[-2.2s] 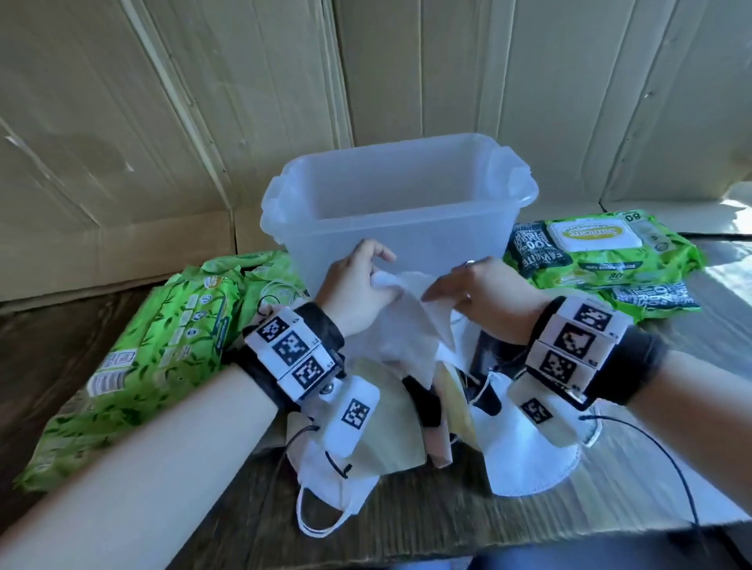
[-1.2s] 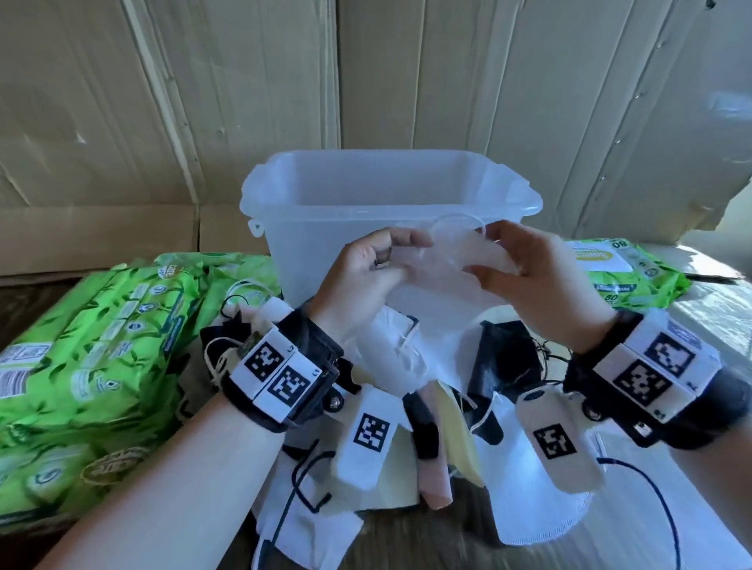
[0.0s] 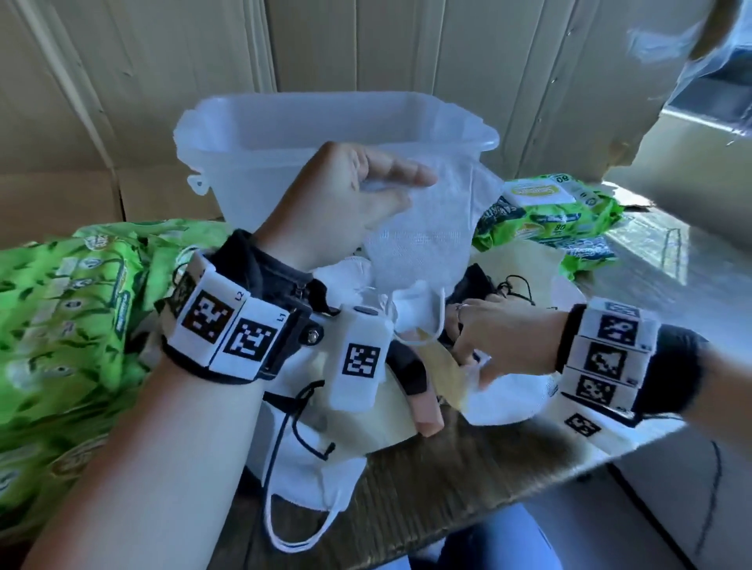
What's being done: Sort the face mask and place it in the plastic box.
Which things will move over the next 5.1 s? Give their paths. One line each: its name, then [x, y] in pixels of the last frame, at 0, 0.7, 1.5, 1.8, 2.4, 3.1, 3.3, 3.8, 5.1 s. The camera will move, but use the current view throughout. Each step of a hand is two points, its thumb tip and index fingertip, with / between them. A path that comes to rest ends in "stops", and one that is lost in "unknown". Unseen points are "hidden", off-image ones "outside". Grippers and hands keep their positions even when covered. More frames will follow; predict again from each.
white face mask: [508, 397] [402, 236] [439, 241] [442, 236] [449, 225] [435, 219] [438, 227] [426, 250] hidden
beige face mask with black loops: [524, 270] [524, 270] [524, 270] [524, 270] [524, 270] [524, 270] [514, 266] [563, 83] [445, 232]
pink face mask: hidden hidden hidden hidden hidden hidden hidden [549, 208] [506, 228]
pale white face mask: hidden hidden hidden hidden hidden hidden hidden [471, 140] [440, 205]
left hand: [413, 192]/[438, 179] [412, 183]/[416, 185] [414, 215]/[435, 185] [424, 206]/[449, 179] [423, 212]/[445, 137] [405, 220]/[444, 198] [408, 220]/[442, 197] [432, 216]/[438, 208] [427, 225]/[443, 208]
right hand: [468, 386]/[459, 367] [430, 244]/[414, 245] [452, 194]/[465, 184] [461, 177]/[481, 186] [460, 171]/[489, 177] [510, 277]/[509, 232] [491, 306]/[505, 246] [525, 132]/[554, 137] [527, 165]/[480, 159]

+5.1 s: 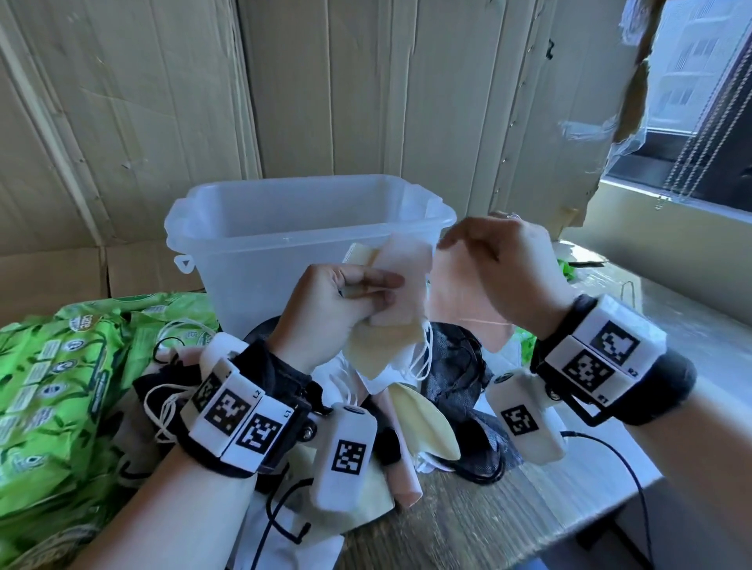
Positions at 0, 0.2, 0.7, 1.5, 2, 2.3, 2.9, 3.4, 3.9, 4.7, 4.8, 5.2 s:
beige face mask with black loops: [376, 335] [372, 351] [383, 350] [368, 327] [367, 314] [368, 321] hidden hidden hidden hidden hidden hidden
pink face mask: [464, 296] [457, 317] [478, 322] [457, 291] [464, 318] [437, 364] [441, 295] [421, 321] [413, 347] [416, 355] [426, 348] [429, 335]
pale white face mask: [403, 280] [410, 295] [420, 303] [366, 280] [403, 251] [387, 264] [372, 291] [373, 305] [374, 323] hidden hidden hidden
left hand: [393, 297]/[405, 282] [400, 318]/[405, 310] [409, 307]/[411, 276] [366, 249]/[364, 273] [341, 216]/[374, 287] [379, 240]/[377, 297] [375, 285]/[381, 304] [394, 291]/[374, 309] [368, 231]/[418, 308] [415, 329]/[420, 344] [425, 335]/[427, 332] [420, 336]/[420, 277]
right hand: [477, 243]/[436, 239] [428, 252]/[418, 262] [423, 264]/[437, 260] [451, 243]/[435, 235] [433, 250]/[449, 254] [386, 307]/[389, 306] [426, 258]/[418, 206] [434, 283]/[400, 261] [438, 315]/[406, 295] [415, 319]/[424, 313] [421, 319]/[425, 303] [420, 311]/[437, 284]

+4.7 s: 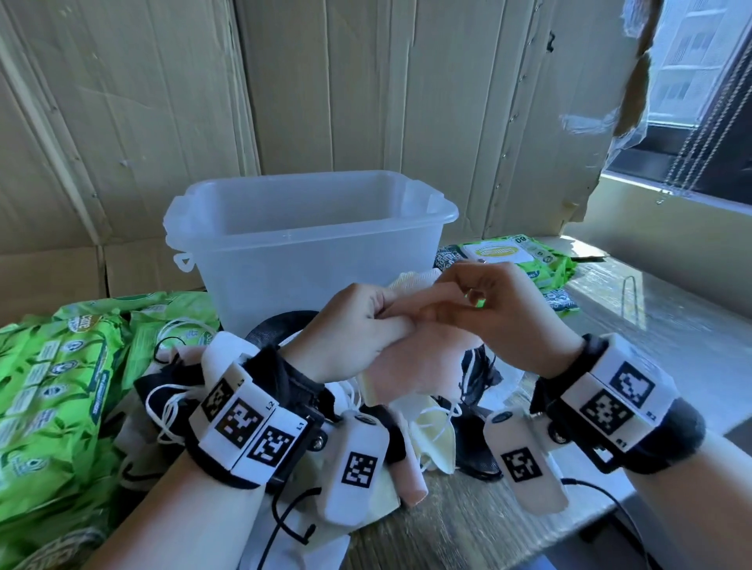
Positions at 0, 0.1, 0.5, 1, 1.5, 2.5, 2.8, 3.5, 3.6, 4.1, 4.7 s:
beige face mask with black loops: hidden hidden hidden hidden hidden hidden hidden hidden hidden [395, 294] [409, 318]
pink face mask: [421, 353] [431, 345] [434, 332] [430, 318] [434, 311] [427, 329] [424, 329] [422, 299] [464, 263] [448, 263] [426, 263]
left hand: [420, 326]/[425, 341] [430, 332]/[431, 329] [425, 333]/[424, 273] [418, 303]/[433, 282] [405, 266]/[429, 284] [433, 318]/[429, 236] [416, 312]/[411, 231] [404, 293]/[416, 290] [375, 266]/[388, 257] [395, 289]/[402, 281] [408, 303]/[430, 277]
right hand: [420, 315]/[428, 310] [426, 316]/[429, 299] [424, 307]/[441, 280] [449, 271]/[464, 261] [461, 262]/[469, 262] [413, 288]/[419, 215] [406, 291]/[406, 272] [443, 282]/[441, 277] [492, 255]/[483, 244] [429, 269]/[399, 274] [433, 279]/[436, 271]

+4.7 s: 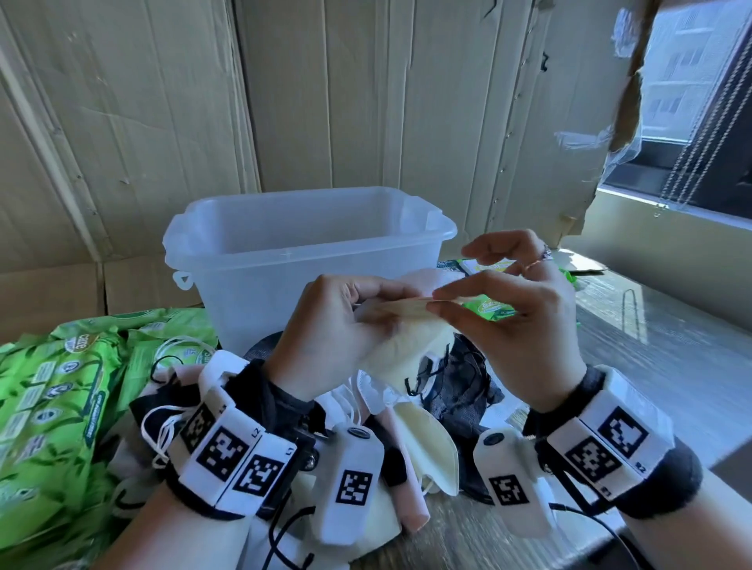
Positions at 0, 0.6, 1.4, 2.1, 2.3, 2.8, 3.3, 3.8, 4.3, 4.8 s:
beige face mask with black loops: [409, 338] [421, 344] [422, 324] [431, 307] [426, 320] [431, 329] [436, 313] [411, 309] [371, 296] [375, 285]
pink face mask: [425, 282] [419, 277] hidden hidden hidden [433, 256] hidden hidden hidden hidden
left hand: [407, 323]/[429, 297] [413, 326]/[432, 290] [398, 292]/[413, 236] [420, 315]/[411, 261] [416, 321]/[417, 265] [430, 312]/[437, 292] [417, 300]/[422, 238] [402, 299]/[409, 279] [347, 282]/[363, 274] [350, 272]/[376, 252]
right hand: [432, 298]/[435, 291] [435, 303]/[437, 287] [424, 296]/[433, 273] [446, 290]/[447, 236] [440, 289]/[431, 246] [429, 283]/[444, 285] [453, 269]/[476, 232] [430, 352]/[441, 280] [482, 319]/[476, 288] [471, 375]/[477, 358]

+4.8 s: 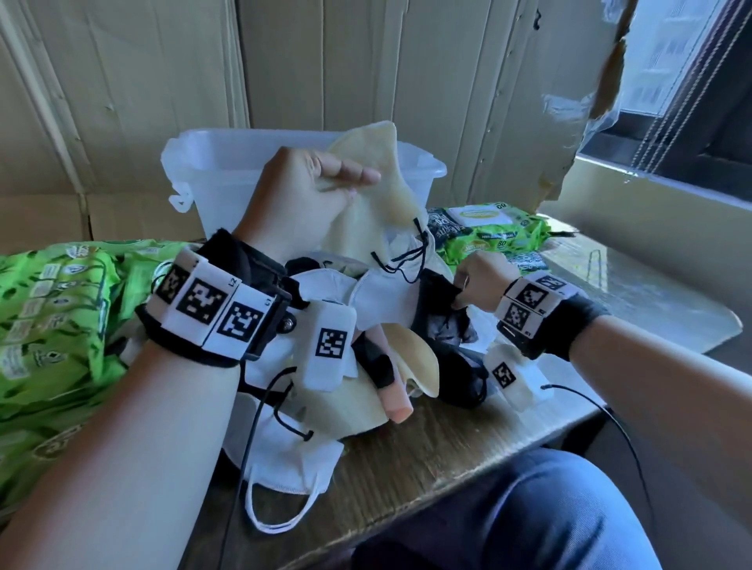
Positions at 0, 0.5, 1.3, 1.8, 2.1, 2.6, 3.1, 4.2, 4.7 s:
beige face mask with black loops: [374, 200] [389, 226] [364, 283] [362, 280] [364, 277] [358, 259] hidden [365, 273] [362, 220]
black face mask: [444, 308] [456, 282] [397, 232] [403, 229] [407, 224] [404, 231] [402, 216] [402, 245] [409, 232]
black face mask: hidden hidden hidden hidden hidden [479, 168] [450, 233] [436, 238] hidden
left hand: [351, 188]/[377, 167] [369, 213]/[394, 204] [389, 246]/[396, 225] [395, 245]/[394, 174] [407, 243]/[395, 192] [390, 258]/[392, 194] [384, 236]/[406, 214] [422, 237]/[407, 238] [400, 243]/[383, 182]
right hand: [452, 306]/[458, 292] [465, 269]/[471, 258] [403, 228]/[403, 188] [411, 221]/[436, 203] [408, 235]/[407, 214] [460, 179]/[470, 160] [436, 223]/[443, 174] [412, 215]/[410, 179] [420, 204]/[435, 190]

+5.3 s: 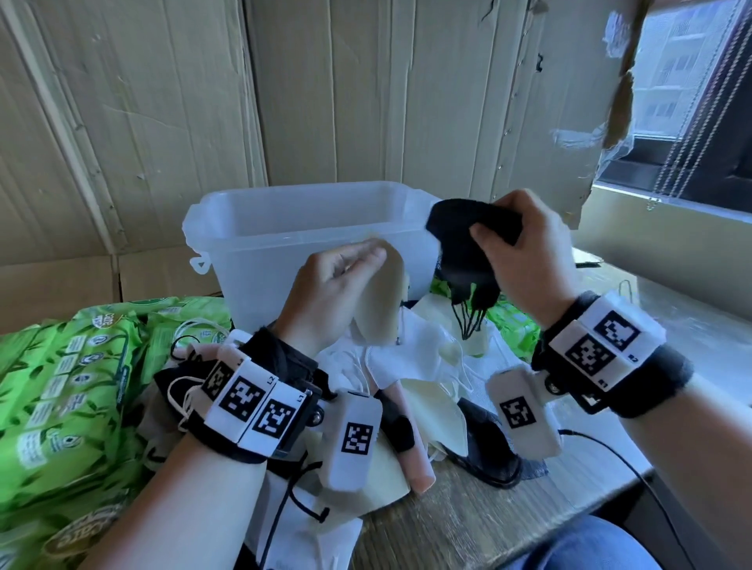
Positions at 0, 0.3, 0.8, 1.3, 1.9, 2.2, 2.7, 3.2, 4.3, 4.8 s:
beige face mask with black loops: [382, 294] [367, 334] hidden hidden hidden hidden hidden hidden hidden hidden
black face mask: [470, 244] [384, 279] [409, 301] [417, 317] [421, 272] [414, 263] [382, 291] [371, 282] [375, 313] hidden
beige face mask: hidden hidden hidden hidden hidden hidden [460, 339] [425, 320] [425, 270] [474, 279]
white face mask: hidden hidden hidden hidden hidden hidden hidden [403, 360] [364, 247] [384, 261]
left hand: [384, 245]/[391, 245] [389, 258]/[401, 262] [390, 278]/[416, 254] [397, 298]/[418, 256] [387, 237]/[343, 203] [396, 271]/[386, 221] [347, 281]/[381, 272] [337, 271]/[369, 260] [373, 275]/[381, 282] [364, 277]/[401, 261]
right hand: [479, 223]/[485, 215] [379, 329]/[369, 297] [425, 265]/[435, 257] [416, 275]/[437, 209] [427, 257]/[424, 239] [434, 262]/[444, 241] [440, 310]/[458, 276] [420, 338]/[423, 298] [420, 260]/[435, 270] [452, 235]/[445, 228]

